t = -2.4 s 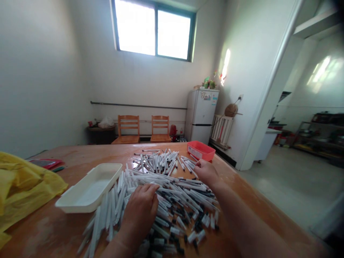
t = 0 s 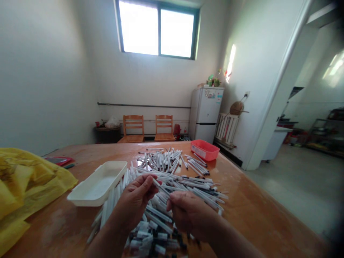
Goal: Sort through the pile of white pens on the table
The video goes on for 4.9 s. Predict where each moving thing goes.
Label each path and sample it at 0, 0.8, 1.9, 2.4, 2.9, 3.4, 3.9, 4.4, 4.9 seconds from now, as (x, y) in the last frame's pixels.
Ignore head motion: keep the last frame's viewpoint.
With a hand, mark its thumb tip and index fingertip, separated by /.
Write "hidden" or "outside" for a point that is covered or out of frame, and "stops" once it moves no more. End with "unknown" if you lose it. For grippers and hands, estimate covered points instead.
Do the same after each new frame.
white pen with black end: (163, 188) (161, 189) (170, 188) (166, 186) (165, 187) (165, 186) stops
right hand: (172, 195)/(169, 209) (168, 196)/(167, 211) (174, 194)/(175, 201) (180, 182)/(175, 196) (172, 191)/(175, 197) (174, 187)/(173, 199) (171, 191)/(174, 195) (172, 196)/(174, 199) (172, 196)/(175, 200)

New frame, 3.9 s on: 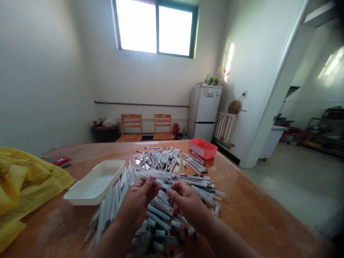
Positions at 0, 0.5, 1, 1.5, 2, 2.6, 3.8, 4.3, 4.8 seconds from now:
white pen with black end: (162, 184) (163, 186) (160, 185) (161, 187) (171, 187) (183, 175) hidden hidden hidden
left hand: (155, 179)/(154, 180) (154, 179)/(154, 180) (152, 178)/(151, 181) (153, 178)/(152, 182) (129, 170)/(130, 169) (156, 194)/(165, 184) (154, 186)/(157, 184) (143, 174)/(144, 171) (154, 177)/(153, 178)
right hand: (169, 189)/(171, 193) (170, 193)/(172, 197) (170, 194)/(172, 197) (171, 194)/(169, 197) (179, 192)/(177, 192) (190, 173)/(187, 175) unknown

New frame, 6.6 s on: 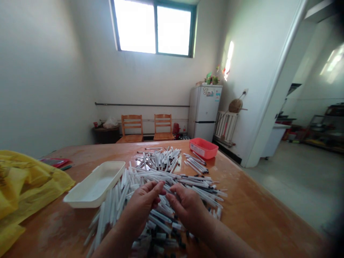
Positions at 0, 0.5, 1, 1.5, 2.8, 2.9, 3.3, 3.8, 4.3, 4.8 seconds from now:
white pen with black end: (167, 190) (162, 185) (162, 185) (161, 185) (183, 176) (191, 166) (193, 162) hidden hidden hidden
left hand: (161, 184)/(163, 187) (152, 180)/(152, 180) (152, 179)/(152, 181) (152, 179)/(151, 181) (149, 183)/(152, 175) (153, 188)/(157, 179) (152, 193)/(158, 187) (152, 189)/(157, 186) (151, 179)/(154, 176) (152, 180)/(154, 185)
right hand: (170, 195)/(170, 197) (174, 185)/(171, 199) (171, 189)/(173, 193) (173, 186)/(173, 195) (190, 177)/(189, 179) (196, 171)/(194, 172) (199, 165)/(200, 167) (194, 168)/(196, 168) (174, 186)/(176, 188) (173, 198)/(174, 200)

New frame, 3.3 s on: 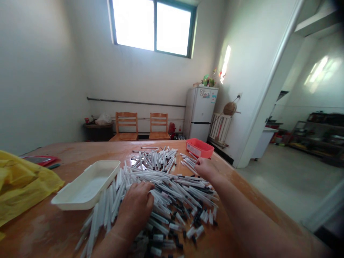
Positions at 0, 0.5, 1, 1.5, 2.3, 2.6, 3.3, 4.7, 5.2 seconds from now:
white pen with black end: hidden hidden hidden hidden hidden (176, 169) (159, 188) (159, 200) (164, 188)
left hand: (149, 193)/(155, 188) (150, 189)/(154, 187) (149, 179)/(152, 176) (151, 180)/(152, 186) (145, 177)/(144, 177) (144, 176)/(146, 175) (149, 178)/(151, 176) (135, 174)/(135, 177) (153, 181)/(155, 185)
right hand: (196, 166)/(197, 168) (190, 169)/(193, 169) (173, 187)/(174, 189) (171, 199)/(172, 200) (192, 169)/(195, 169) (180, 173)/(181, 177) (169, 193)/(166, 209) (167, 207)/(169, 212) (169, 197)/(169, 200)

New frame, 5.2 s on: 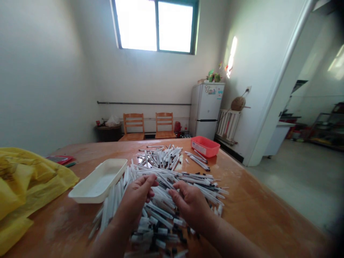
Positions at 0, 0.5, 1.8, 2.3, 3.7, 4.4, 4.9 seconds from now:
white pen with black end: (167, 184) (165, 184) (164, 183) (164, 183) (187, 174) hidden hidden
left hand: (156, 177)/(158, 181) (155, 178)/(155, 178) (154, 178)/(155, 178) (154, 178)/(155, 179) (158, 189)/(166, 178) (159, 191)/(166, 188) (149, 173)/(152, 170)
right hand: (172, 193)/(172, 195) (176, 181)/(172, 197) (171, 188)/(173, 193) (173, 186)/(173, 194) (193, 174)/(190, 172) (198, 165)/(201, 164) (177, 183)/(178, 186)

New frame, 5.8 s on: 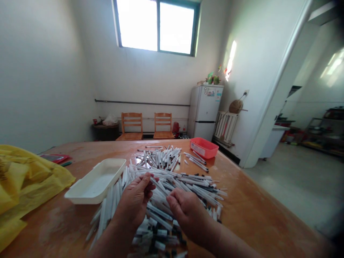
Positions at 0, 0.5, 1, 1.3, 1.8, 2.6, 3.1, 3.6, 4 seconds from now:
white pen with black end: (161, 188) (164, 186) (166, 192) (167, 191) (168, 185) stops
left hand: (151, 175)/(152, 175) (155, 175)/(158, 174) (143, 171)/(143, 175) (151, 175)/(149, 172) (158, 179)/(158, 180) (156, 179)/(156, 181) (157, 179)/(156, 180) (157, 179)/(156, 180) (157, 178)/(155, 183)
right hand: (169, 198)/(171, 209) (175, 191)/(169, 207) (172, 202)/(176, 211) (175, 194)/(176, 201) (182, 182)/(178, 194) (177, 187)/(176, 200) (176, 188)/(177, 194) (175, 189)/(176, 197) (176, 196)/(177, 197)

